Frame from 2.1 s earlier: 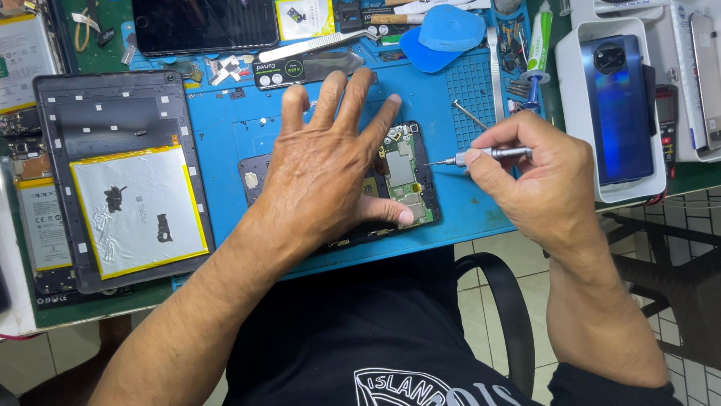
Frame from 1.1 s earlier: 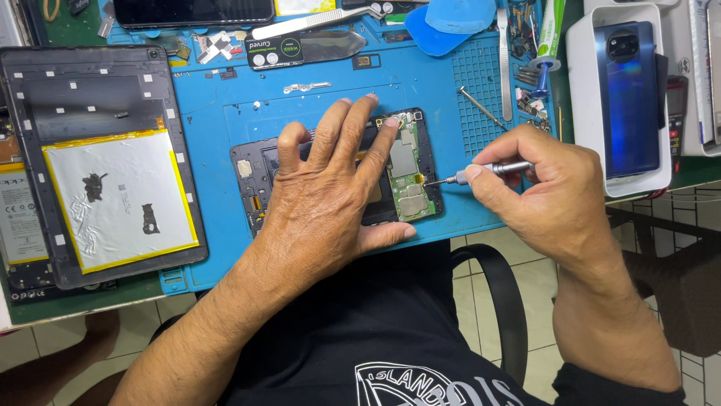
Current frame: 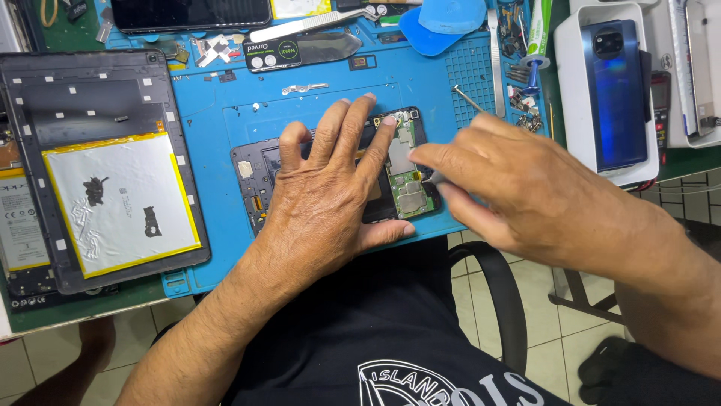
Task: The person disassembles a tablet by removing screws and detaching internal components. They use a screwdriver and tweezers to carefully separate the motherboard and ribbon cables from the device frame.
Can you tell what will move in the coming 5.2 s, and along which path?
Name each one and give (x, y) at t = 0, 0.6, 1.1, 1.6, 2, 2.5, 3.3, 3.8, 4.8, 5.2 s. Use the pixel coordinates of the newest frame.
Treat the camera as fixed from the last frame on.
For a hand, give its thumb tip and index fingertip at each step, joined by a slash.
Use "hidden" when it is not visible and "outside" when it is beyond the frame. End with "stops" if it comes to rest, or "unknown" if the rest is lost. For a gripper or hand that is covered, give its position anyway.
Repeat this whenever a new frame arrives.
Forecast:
silver precision screwdriver: (439, 177) (484, 121) (478, 80) (492, 94) (484, 126) (485, 140) (446, 144) (454, 143) (481, 82) (492, 103)
left hand: (409, 233)/(389, 119) (421, 239)/(389, 115) (448, 190)/(407, 80) (445, 189)/(407, 80) (428, 228)/(386, 101) (417, 229)/(380, 112) (416, 230)/(382, 112) (413, 232)/(381, 112) (459, 176)/(424, 65) (456, 183)/(423, 68)
right hand: (441, 186)/(417, 160) (467, 128)/(473, 116) (459, 76)/(466, 74) (476, 85)/(486, 85) (466, 119)/(476, 119) (473, 132)/(483, 132) (462, 156)/(417, 122) (469, 153)/(423, 121) (465, 71)/(471, 77) (477, 93)/(485, 95)

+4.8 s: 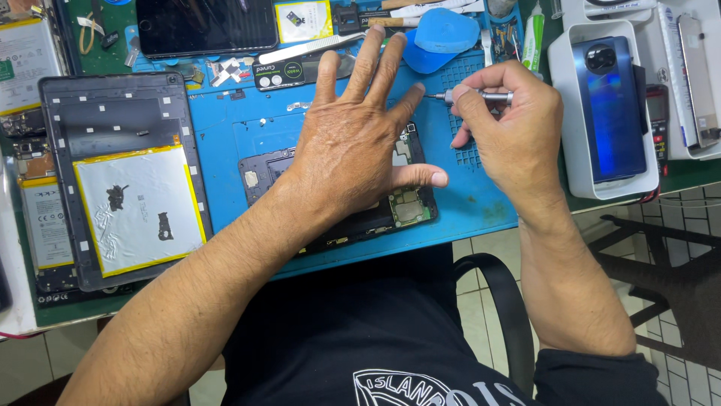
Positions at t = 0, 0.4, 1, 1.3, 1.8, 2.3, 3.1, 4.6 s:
silver precision screwdriver: (471, 97) (482, 117) (469, 131) (462, 128) (456, 124) (451, 119) (468, 128) (460, 117)
left hand: (451, 186)/(417, 83) (449, 192)/(416, 85) (426, 239)/(382, 113) (416, 240)/(372, 120) (418, 238)/(371, 123) (414, 238)/(372, 121) (424, 235)/(372, 116) (424, 237)/(373, 118)
right hand: (455, 87)/(461, 93) (467, 107)/(474, 109) (450, 121)/(461, 125) (443, 127)/(452, 129) (419, 123)/(416, 112) (439, 134)/(433, 121) (450, 124)/(461, 120) (445, 125)/(446, 117)

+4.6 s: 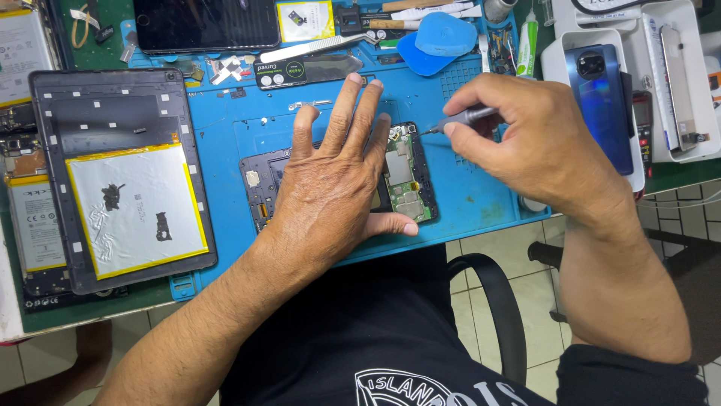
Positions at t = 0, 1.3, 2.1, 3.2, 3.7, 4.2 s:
silver precision screwdriver: (464, 118) (492, 134) (476, 145) (442, 144) (463, 136) (478, 107)
left hand: (426, 236)/(377, 118) (444, 208)/(400, 96) (413, 234)/(372, 126) (406, 231)/(372, 128) (410, 234)/(373, 126) (446, 210)/(403, 108)
right hand: (449, 126)/(450, 119) (481, 121)/(487, 123) (461, 136)/(471, 139) (436, 167)/(416, 119) (455, 148)/(448, 138) (468, 97)/(472, 101)

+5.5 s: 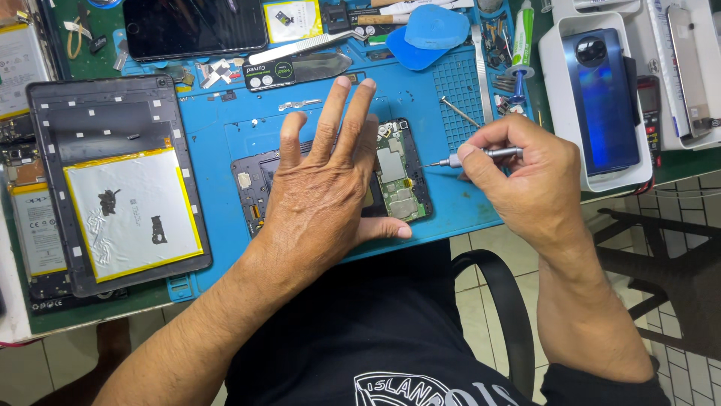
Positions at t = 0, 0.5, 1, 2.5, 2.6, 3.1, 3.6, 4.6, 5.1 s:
silver precision screwdriver: (475, 157) (473, 171) (464, 176) (467, 111) (467, 109) (472, 105) (480, 110) (481, 199) (474, 203)
left hand: (421, 237)/(364, 121) (413, 234)/(364, 124) (414, 237)/(365, 123) (429, 218)/(380, 107) (438, 211)/(391, 106) (449, 186)/(414, 94) (441, 185)/(407, 83) (403, 235)/(362, 127) (401, 236)/(363, 128)
right hand: (462, 145)/(469, 150) (462, 161)/(471, 166) (437, 167)/(449, 172) (459, 102)/(461, 104) (459, 99)/(461, 101) (460, 94)/(462, 99) (475, 105)/(477, 104) (468, 194)/(479, 195) (435, 207)/(439, 208)

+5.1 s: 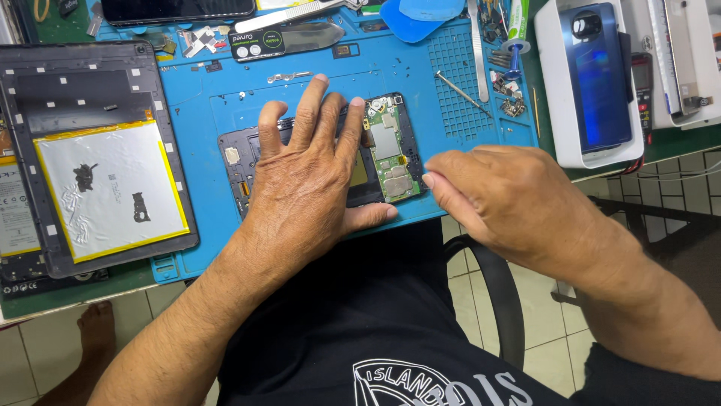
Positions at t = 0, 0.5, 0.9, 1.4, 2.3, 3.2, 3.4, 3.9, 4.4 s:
silver precision screwdriver: (471, 178) (463, 183) (457, 186) (470, 92) (472, 82) (472, 132) (476, 131) stops
left hand: (396, 213)/(357, 100) (396, 215)/(354, 102) (396, 215)/(356, 100) (418, 193)/(372, 78) (444, 154)/(412, 53) (367, 212)/(323, 112) (369, 211)/(318, 112) stops
right hand: (432, 181)/(435, 183) (438, 188)/(434, 179) (446, 203)/(441, 181) (462, 77)/(466, 81) (466, 66)/(466, 72) (457, 133)/(471, 119) (468, 131)/(478, 121) (474, 129)/(482, 117) (470, 127)/(480, 115)

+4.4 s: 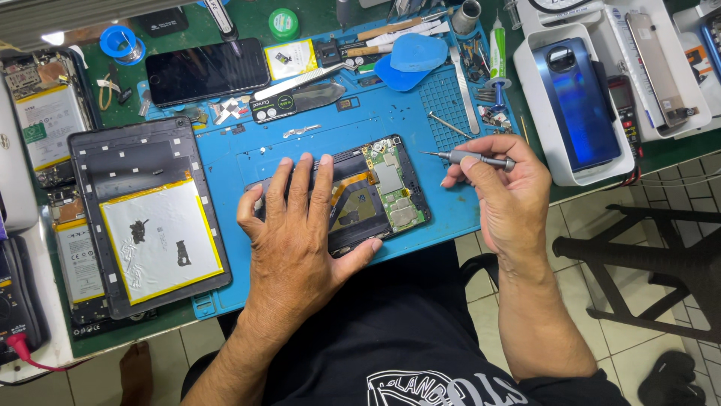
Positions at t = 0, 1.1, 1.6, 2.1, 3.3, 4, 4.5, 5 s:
silver precision screwdriver: (472, 159) (456, 173) stops
left hand: (378, 242)/(326, 161) (381, 240)/(328, 164) (380, 242)/(333, 175) (380, 242)/(331, 172) (379, 244)/(330, 173) stops
right hand: (463, 159)/(471, 147) (451, 173)/(462, 170) (431, 208)/(446, 230) (438, 209)/(440, 232) (435, 208)/(442, 234) (387, 85)/(394, 75) (366, 53)/(378, 56) (367, 57)/(375, 58)

